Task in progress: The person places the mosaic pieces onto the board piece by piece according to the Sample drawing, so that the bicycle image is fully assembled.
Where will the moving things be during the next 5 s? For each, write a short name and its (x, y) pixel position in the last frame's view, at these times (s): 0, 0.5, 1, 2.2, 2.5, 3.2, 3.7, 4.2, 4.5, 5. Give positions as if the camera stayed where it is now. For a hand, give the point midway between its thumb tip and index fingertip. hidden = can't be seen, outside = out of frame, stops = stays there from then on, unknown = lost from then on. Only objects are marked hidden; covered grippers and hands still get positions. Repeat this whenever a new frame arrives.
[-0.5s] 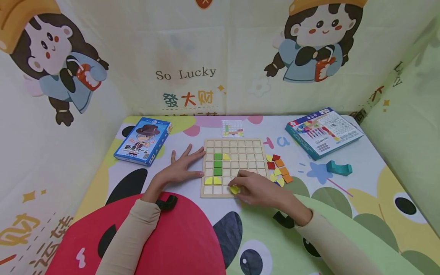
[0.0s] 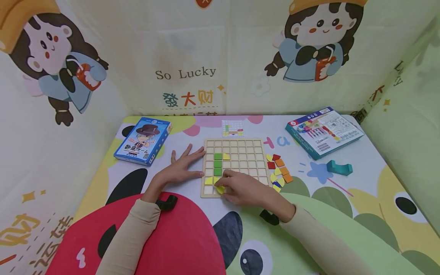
yellow quarter-circle mosaic piece: (220, 189) (210, 189) stops
right hand: (217, 195) (208, 194) (205, 194) (207, 193) (208, 193) (235, 190) (261, 189) (276, 191) (282, 189) (282, 187)

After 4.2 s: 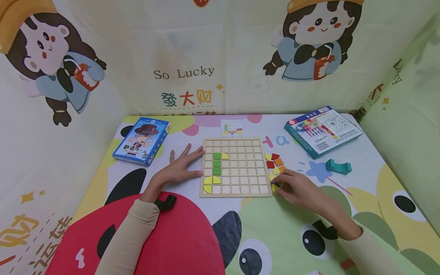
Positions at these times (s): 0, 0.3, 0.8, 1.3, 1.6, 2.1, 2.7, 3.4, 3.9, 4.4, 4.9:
yellow quarter-circle mosaic piece: (280, 181) (280, 181) (280, 181) (280, 181) (281, 181) (281, 182) (280, 181) (260, 184) (243, 186) (232, 185) (223, 186)
right hand: (275, 191) (280, 188) (281, 186) (281, 186) (282, 187) (282, 187) (281, 187) (260, 189) (242, 192) (232, 191) (221, 192)

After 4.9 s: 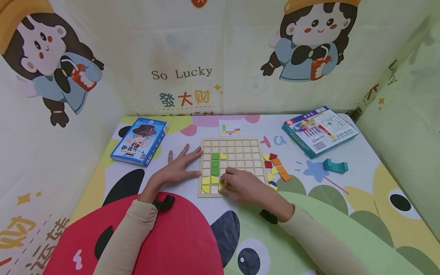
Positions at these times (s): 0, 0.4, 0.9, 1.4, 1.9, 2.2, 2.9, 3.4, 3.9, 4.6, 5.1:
right hand: (220, 192) (214, 192) (212, 192) (212, 193) (212, 192) (212, 192) (222, 188) (230, 187) (240, 184) (266, 181) (285, 181)

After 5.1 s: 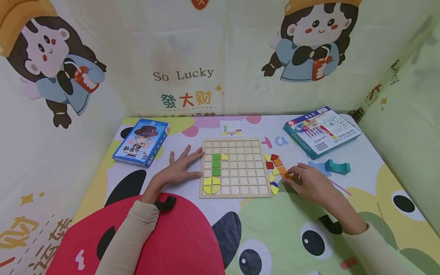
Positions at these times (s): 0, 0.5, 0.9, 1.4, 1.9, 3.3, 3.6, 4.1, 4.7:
orange square mosaic piece: (286, 176) (286, 176) (287, 176) (288, 177) (289, 177) (260, 177) (252, 179) (241, 180) (231, 181)
right hand: (287, 182) (289, 184) (290, 183) (292, 184) (293, 183) (262, 183) (254, 183) (243, 184) (232, 185)

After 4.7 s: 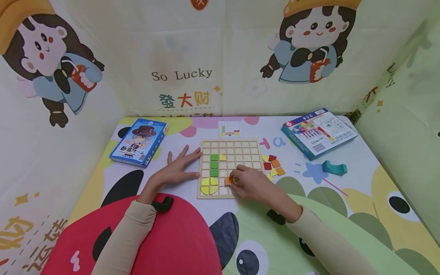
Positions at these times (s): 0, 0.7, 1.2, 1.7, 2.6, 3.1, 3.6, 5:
right hand: (230, 186) (224, 185) (224, 185) (224, 185) (261, 173) (281, 174) stops

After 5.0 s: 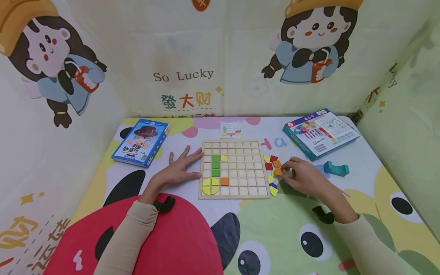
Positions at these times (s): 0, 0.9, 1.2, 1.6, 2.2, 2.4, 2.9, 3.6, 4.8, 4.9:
orange square mosaic piece: (278, 172) (255, 176) (249, 177) (243, 180) (236, 181) stops
right hand: (282, 176) (257, 182) (252, 182) (245, 185) (238, 186) (236, 186) (235, 186) (235, 186) (278, 165) (280, 165)

